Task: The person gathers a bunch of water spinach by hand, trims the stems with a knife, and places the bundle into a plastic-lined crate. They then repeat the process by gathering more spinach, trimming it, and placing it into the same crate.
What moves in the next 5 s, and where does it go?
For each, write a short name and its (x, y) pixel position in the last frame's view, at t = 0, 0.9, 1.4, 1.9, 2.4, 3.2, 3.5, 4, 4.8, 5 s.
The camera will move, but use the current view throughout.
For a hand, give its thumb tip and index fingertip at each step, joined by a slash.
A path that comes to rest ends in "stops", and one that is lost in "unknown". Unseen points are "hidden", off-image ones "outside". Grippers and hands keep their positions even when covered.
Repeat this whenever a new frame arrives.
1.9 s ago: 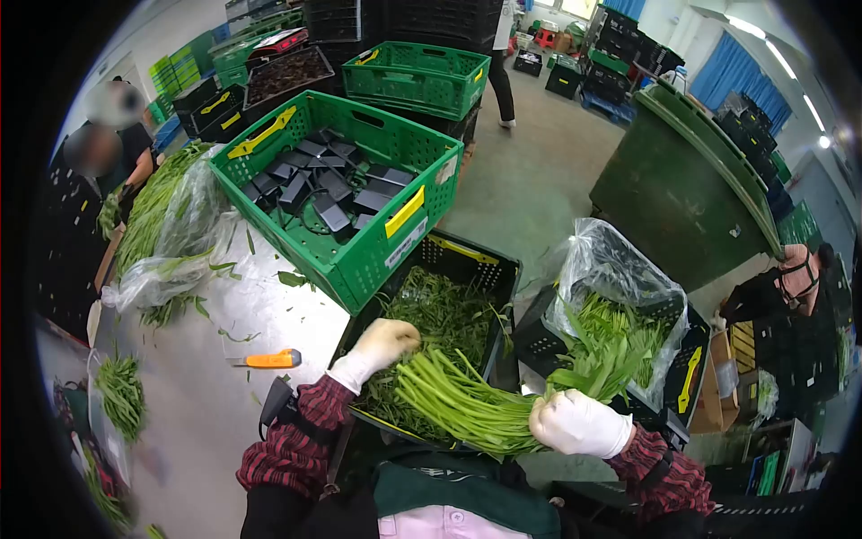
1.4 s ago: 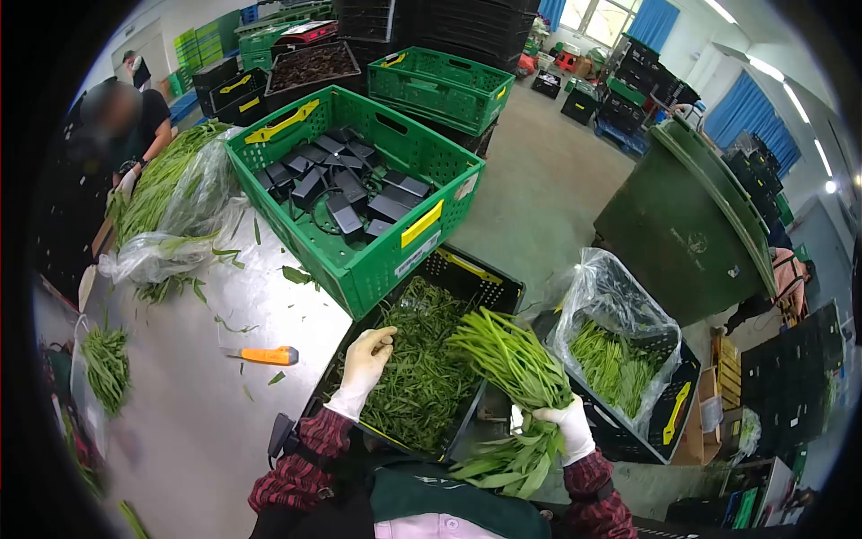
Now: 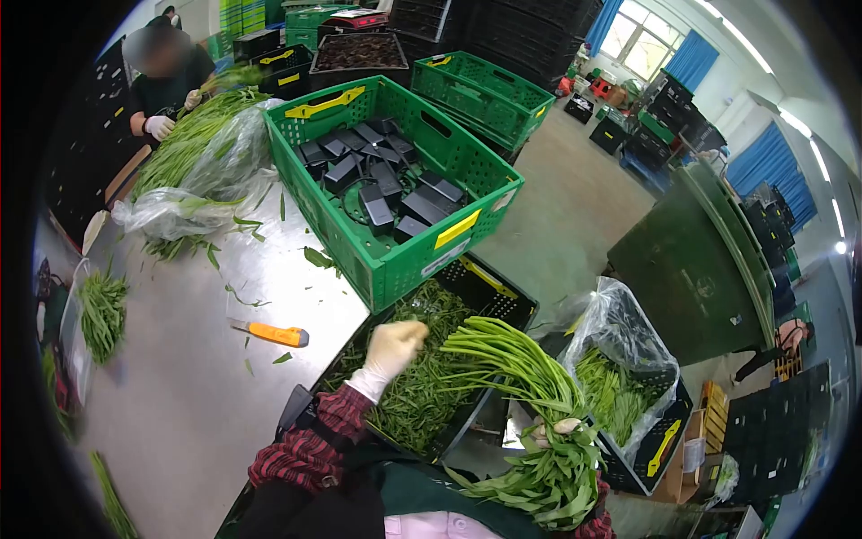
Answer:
bunch of water spinach: (550, 404) (463, 387) (445, 359) (421, 378) (470, 360) (462, 367) (446, 360) (440, 362) (444, 383) (439, 394)
left hand: (422, 333)/(423, 332) (441, 388)/(477, 354) (451, 376)/(453, 361) (441, 456)/(458, 441) (464, 435)/(473, 416) (459, 445)/(458, 436) (441, 439)/(440, 427) (453, 412)/(451, 399) (442, 433)/(448, 426) (445, 440)/(441, 443)
right hand: (560, 441)/(550, 421) (501, 428)/(496, 422) (483, 453)/(516, 380) (456, 483)/(439, 465) (434, 442)/(435, 423) (524, 368)/(521, 363) (528, 349)/(533, 340) (477, 398)/(483, 408) (461, 440)/(455, 423) (449, 451)/(438, 446)

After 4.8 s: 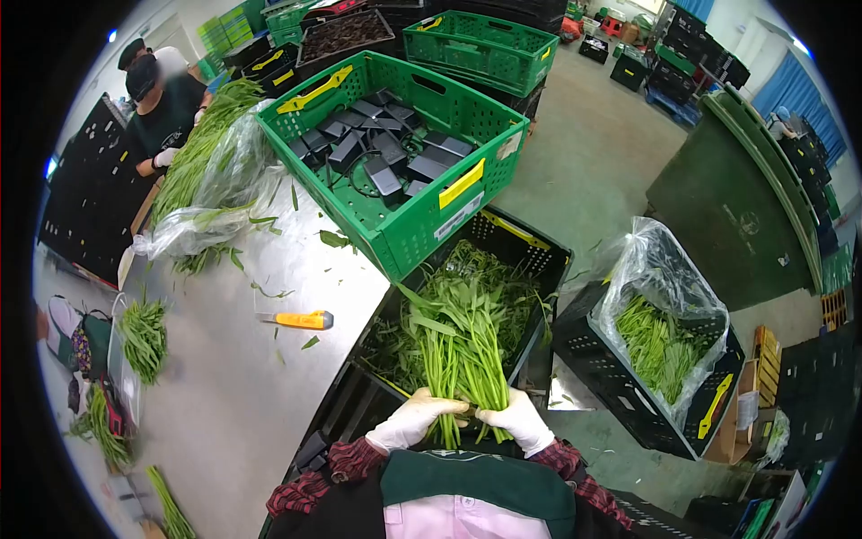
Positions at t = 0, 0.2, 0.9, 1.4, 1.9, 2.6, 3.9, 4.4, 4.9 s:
bunch of water spinach: (461, 350) (457, 362) (474, 342) (472, 354) (453, 343) (517, 296) (504, 300) (505, 303) (495, 304)
left hand: (462, 404)/(470, 396) (466, 411)/(462, 414) (446, 375)/(454, 371) (482, 407)/(490, 389) (474, 394)/(474, 382) (507, 388)/(503, 364) (501, 333)/(495, 334) (498, 367)/(497, 361) (498, 342)/(491, 338)
right hand: (481, 411)/(476, 393) (469, 423)/(460, 417) (520, 352)/(513, 356) (455, 428)/(473, 402) (465, 412)/(489, 389) (508, 347)/(495, 338) (513, 350)/(491, 354) (517, 343)/(497, 349) (507, 351)/(486, 356)

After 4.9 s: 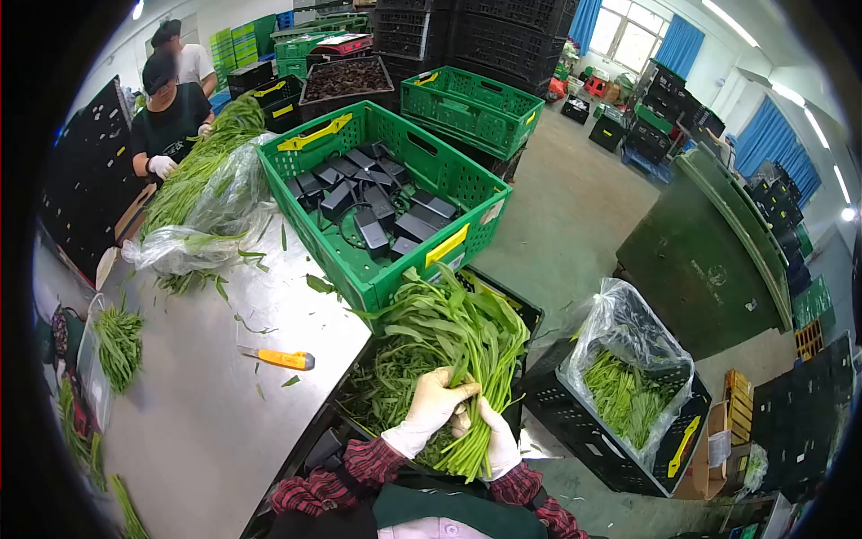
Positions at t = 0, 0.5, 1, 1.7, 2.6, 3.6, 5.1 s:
bunch of water spinach: (474, 357) (473, 361) (484, 359) (486, 358) (496, 359) (495, 379) (446, 420)
left hand: (476, 390)/(470, 387) (470, 407)/(468, 412) (459, 413)/(458, 393) (452, 461)/(451, 460) (348, 382)/(343, 383) (416, 435)/(419, 442) (363, 421)/(362, 407)
right hand: (484, 399)/(464, 403) (486, 398)/(468, 405) (491, 400)/(474, 406) (492, 401)/(472, 408) (487, 424)/(488, 412) (524, 387)/(533, 378) (528, 387)/(521, 377)

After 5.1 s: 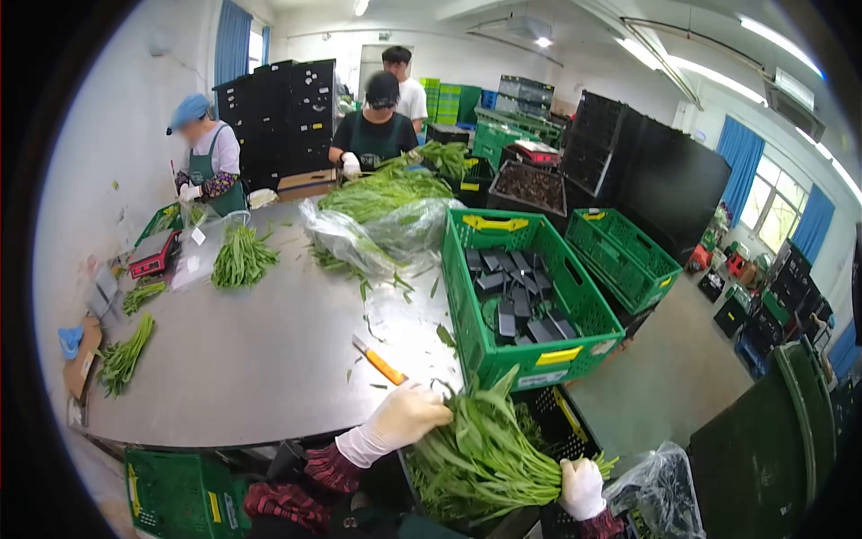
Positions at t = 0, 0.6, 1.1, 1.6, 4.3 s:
bunch of water spinach: (496, 461) (439, 461) hidden hidden hidden
left hand: (442, 425)/(449, 415) (498, 492)/(527, 451) unknown
right hand: (565, 475)/(564, 464) (501, 486)/(504, 484) unknown

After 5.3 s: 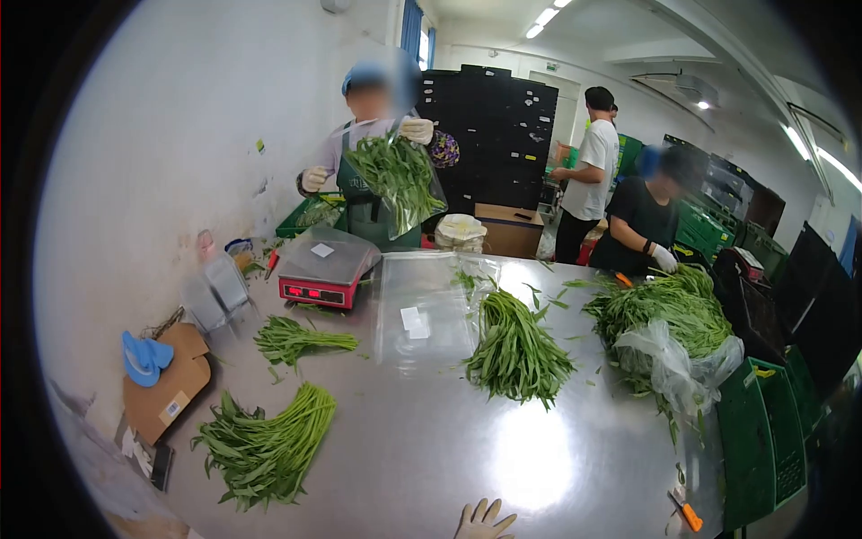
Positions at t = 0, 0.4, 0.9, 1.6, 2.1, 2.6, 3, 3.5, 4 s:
left hand: (511, 538)/(514, 516) (509, 531)/(507, 511) (501, 521)/(499, 506) outside outside unknown

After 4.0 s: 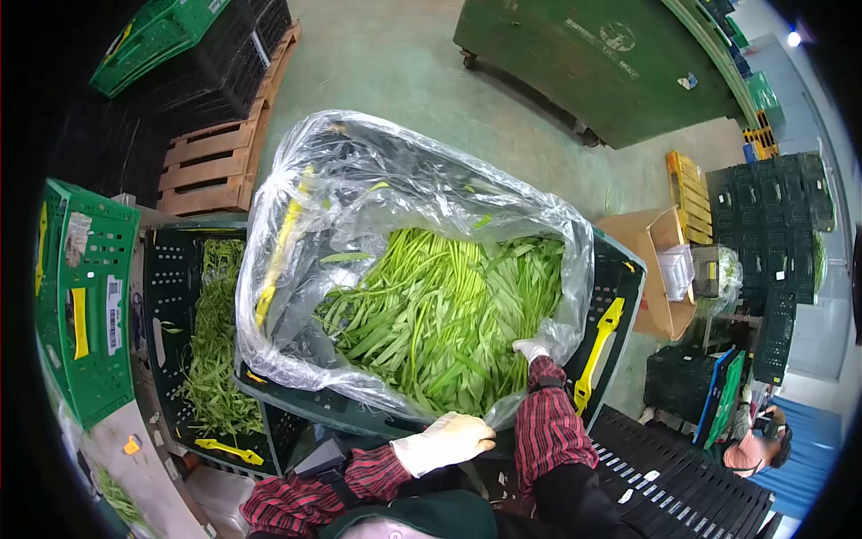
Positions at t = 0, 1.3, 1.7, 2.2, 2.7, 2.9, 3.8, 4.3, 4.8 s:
bunch of water spinach: (512, 307) (517, 324) (514, 323) (516, 324) (505, 332) (500, 333) (192, 336) (161, 509) (169, 511)
left hand: (492, 446)/(488, 437) (508, 367)/(506, 362) (501, 353)/(500, 351) (502, 358)/(500, 348) (494, 348)/(496, 349) (499, 356)/(498, 348) (247, 524)/(250, 475) outside (149, 512)/(127, 482)
right hand: (514, 347)/(528, 344) (505, 390)/(500, 391) (519, 368)/(510, 377) (524, 375)/(527, 375) (499, 368)/(505, 375) (506, 349)/(501, 364) (509, 362)/(510, 355) (188, 533)/(165, 522) (167, 523)/(156, 503)

